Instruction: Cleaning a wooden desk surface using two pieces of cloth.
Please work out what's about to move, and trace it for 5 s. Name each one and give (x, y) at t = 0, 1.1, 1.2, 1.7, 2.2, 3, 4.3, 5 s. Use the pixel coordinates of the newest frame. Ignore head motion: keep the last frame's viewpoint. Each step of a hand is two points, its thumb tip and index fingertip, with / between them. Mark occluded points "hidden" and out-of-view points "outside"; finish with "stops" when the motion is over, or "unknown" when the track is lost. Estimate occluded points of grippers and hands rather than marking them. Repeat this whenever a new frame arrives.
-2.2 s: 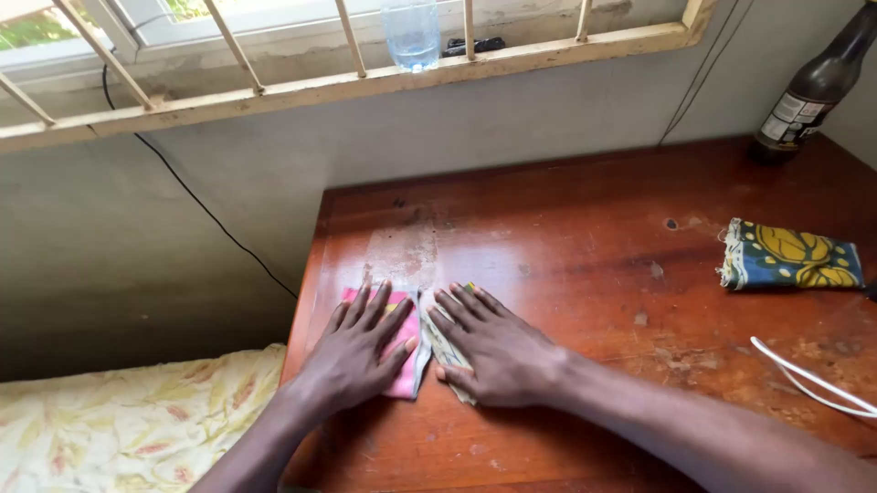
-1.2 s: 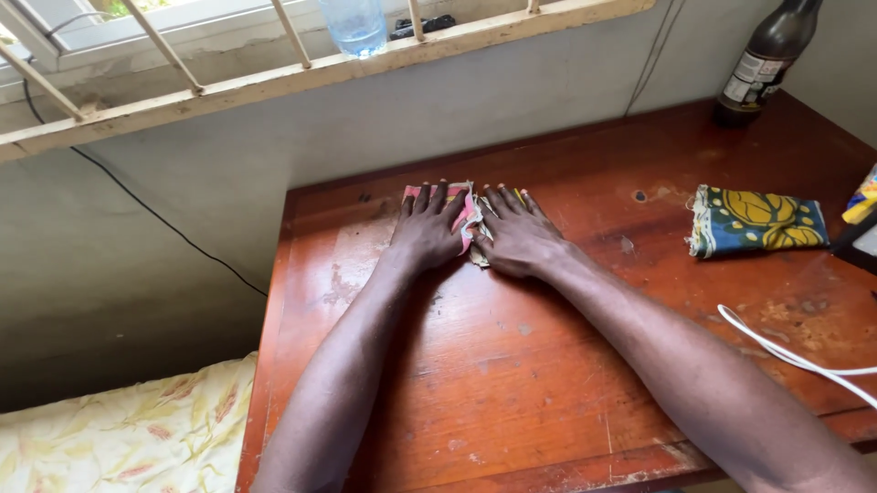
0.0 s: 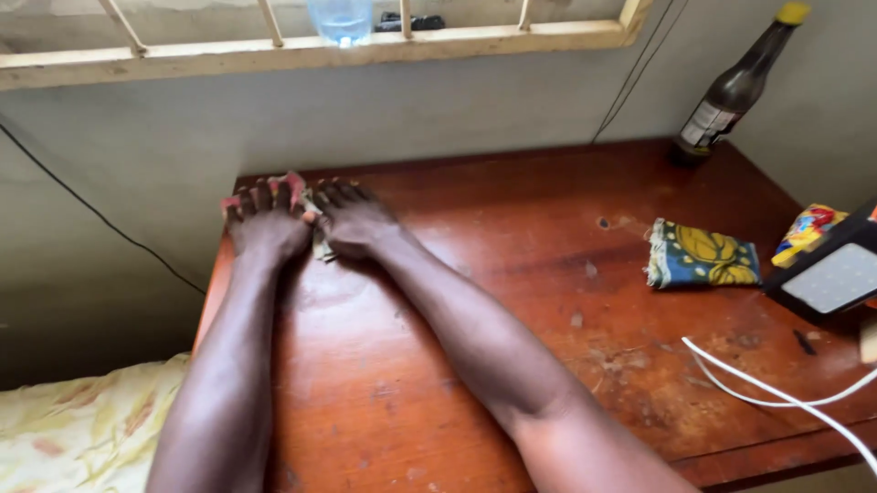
pink patterned cloth: (269, 205) (401, 195) (378, 191) (295, 206) (381, 187) (356, 187) (314, 196) (336, 205)
yellow and grey frayed cloth: (338, 219) (501, 190) (499, 189) (505, 196) (498, 179) (481, 172) (482, 179) (500, 190)
left hand: (311, 206)/(279, 175) (430, 197)/(413, 167) (405, 192)/(387, 162) (324, 200)/(288, 182) (406, 186)/(381, 158) (382, 184)/(361, 158) (343, 193)/(319, 168) (360, 200)/(333, 171)
right hand: (314, 220)/(317, 197) (473, 184)/(496, 157) (472, 187)/(498, 158) (478, 190)/(504, 162) (476, 185)/(488, 161) (454, 174)/(457, 148) (462, 182)/(460, 156) (469, 189)/(481, 157)

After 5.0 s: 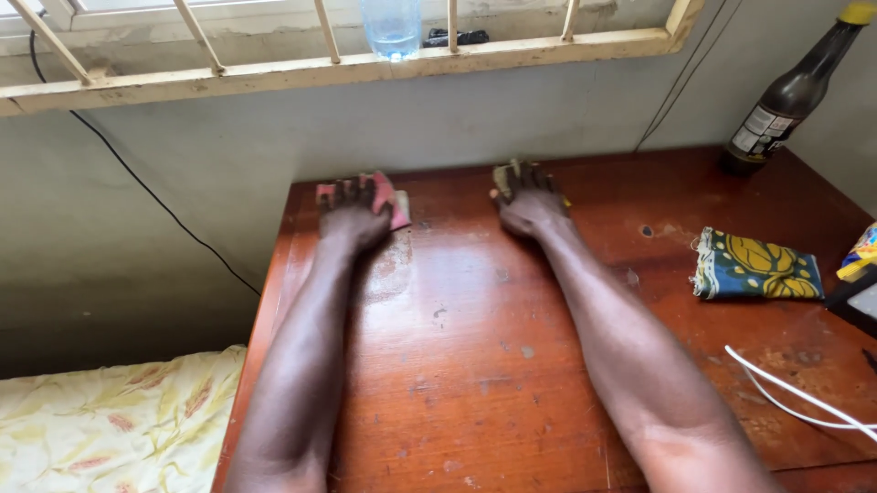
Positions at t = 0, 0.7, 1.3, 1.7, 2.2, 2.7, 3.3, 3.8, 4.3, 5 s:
pink patterned cloth: (364, 203) (425, 184) (428, 217) (440, 334) (446, 474) (421, 333) (398, 183) (398, 168) (400, 259) (394, 468)
yellow and grey frayed cloth: (526, 190) (483, 181) (492, 211) (517, 320) (548, 460) (489, 325) (454, 180) (456, 165) (466, 249) (492, 450)
left hand: (388, 198)/(363, 170) (448, 189)/(439, 159) (447, 222)/(442, 190) (464, 347)/(457, 291) outside/(474, 433) (468, 385)/(440, 291) (429, 195)/(417, 162) (425, 171)/(417, 144) (444, 295)/(418, 229) outside/(420, 437)
right hand: (495, 189)/(508, 158) (450, 190)/(456, 159) (463, 216)/(463, 185) (483, 357)/(480, 292) outside/(501, 443) (444, 362)/(455, 295) (415, 187)/(431, 158) (417, 168)/(433, 142) (425, 294)/(437, 230) outside/(446, 441)

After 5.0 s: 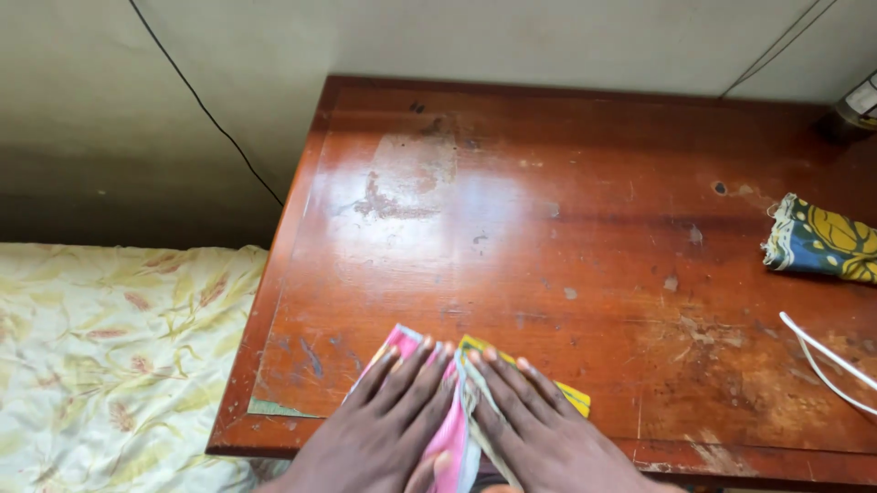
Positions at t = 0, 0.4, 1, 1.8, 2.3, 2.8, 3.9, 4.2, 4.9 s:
pink patterned cloth: (414, 400) (403, 275) (409, 126) (397, 133) (356, 348) (318, 387) (374, 125) (374, 110) (410, 106)
yellow and grey frayed cloth: (518, 397) (481, 266) (475, 123) (468, 126) (454, 321) (418, 363) (434, 119) (437, 110) (473, 103)
left hand: (444, 457)/(444, 374) (431, 290)/(423, 231) (430, 132)/(430, 100) (419, 143)/(419, 105) (371, 371)/(383, 307) (325, 419)/(349, 347) (398, 128)/(391, 94) (400, 115)/(392, 83) (449, 107)/(412, 77)
right hand: (482, 475)/(472, 382) (433, 306)/(446, 244) (437, 130)/(446, 100) (422, 143)/(435, 99) (425, 416)/(406, 311) (399, 456)/(373, 350) (394, 129)/(400, 94) (399, 118)/(406, 88) (448, 108)/(447, 86)

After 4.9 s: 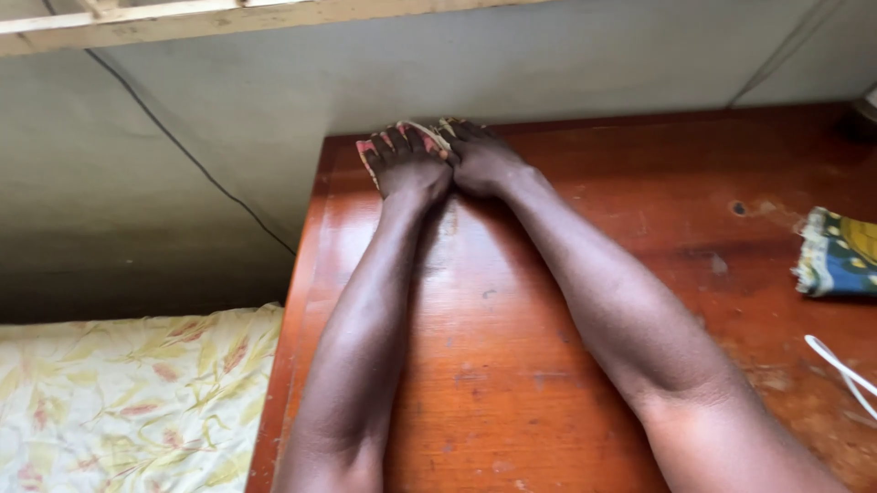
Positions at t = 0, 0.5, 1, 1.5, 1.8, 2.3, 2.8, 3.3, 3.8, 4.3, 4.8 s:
pink patterned cloth: (403, 153) (507, 146) (539, 160) (507, 343) (528, 453) (595, 417) (597, 248) (522, 338) (635, 335) (498, 233) (486, 454)
yellow and grey frayed cloth: (467, 144) (578, 139) (613, 158) (611, 343) (652, 479) (706, 442) (684, 273) (600, 345) (733, 357) (578, 245) (618, 457)
left hand: (443, 151)/(402, 123) (553, 141)/(514, 115) (570, 166)/(562, 132) (538, 353)/(545, 297) (568, 492)/(561, 410) (636, 445)/(623, 360) (624, 267)/(623, 216) (550, 353)/(539, 283) (670, 362)/(671, 292) (531, 259)/(515, 203) (512, 487)/(513, 399)
right hand: (441, 152)/(439, 128) (548, 145)/(555, 116) (571, 167)/(580, 125) (586, 400)/(572, 307) outside/(605, 450) (688, 479)/(657, 398) (619, 304)/(644, 241) (564, 397)/(569, 311) (694, 402)/(693, 326) (525, 279)/(540, 214) outside/(568, 408)

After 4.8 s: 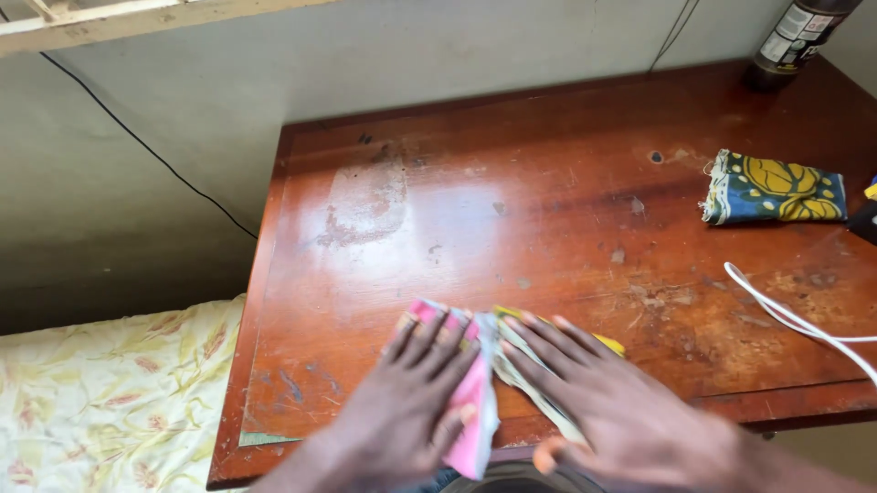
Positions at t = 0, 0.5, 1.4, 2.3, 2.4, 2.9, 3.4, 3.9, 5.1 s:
pink patterned cloth: (441, 383) (487, 368) (486, 379) (455, 414) (429, 418) (290, 418) (266, 373) (289, 317) (317, 239)
yellow and grey frayed cloth: (552, 370) (573, 331) (568, 348) (546, 373) (522, 375) (407, 390) (348, 338) (335, 246) (401, 175)
left hand: (465, 407)/(464, 336) (521, 400)/(508, 325) (532, 408)/(501, 329) (500, 469)/(484, 385) (470, 474)/(456, 387) (331, 416)/(298, 356) (295, 379)/(286, 345) (315, 317)/(312, 281) (336, 246)/(333, 207)
right hand: (532, 460)/(510, 335) (525, 391)/(530, 300) (520, 420)/(534, 314) (491, 458)/(511, 342) (466, 463)/(478, 346) outside/(354, 379) (340, 372)/(309, 335) (345, 271)/(304, 242) (374, 194)/(382, 152)

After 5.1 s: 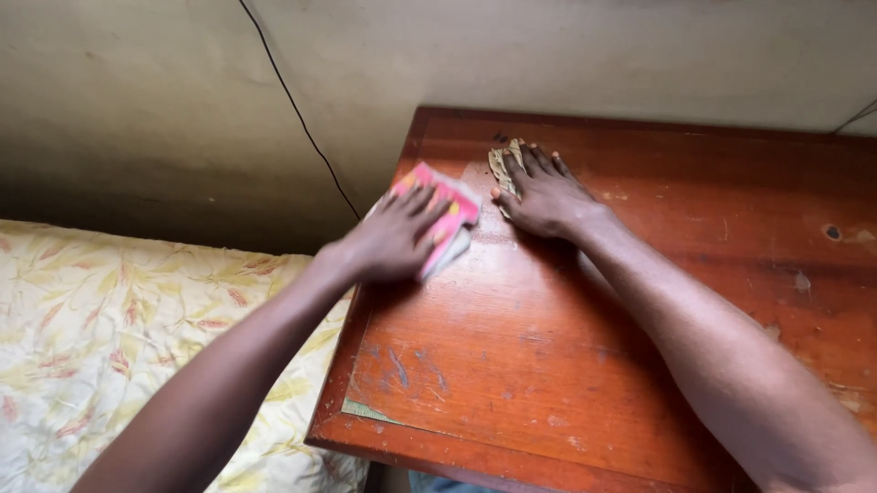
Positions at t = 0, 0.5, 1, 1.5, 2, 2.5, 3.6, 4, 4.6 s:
pink patterned cloth: (428, 219) (390, 373) (401, 332) (424, 211) (433, 154) (434, 151) (504, 157) (550, 157) (569, 158)
yellow and grey frayed cloth: (523, 175) (525, 190) (530, 190) (526, 189) (521, 197) (512, 164) (577, 157) (628, 160) (648, 161)
left hand: (447, 231)/(448, 191) (409, 391)/(420, 338) (446, 355)/(435, 292) (470, 217)/(453, 176) (469, 145)/(449, 117) (469, 143)/(446, 117) (552, 160)/(542, 125) (595, 158)/(588, 129) (614, 159)/(609, 130)
right hand: (493, 188)/(508, 147) (501, 206)/(508, 161) (501, 204)/(510, 161) (501, 205)/(508, 161) (493, 211)/(505, 164) (485, 170)/(495, 134) (555, 163)/(562, 131) (597, 158)/(610, 127) (614, 159)/(635, 127)

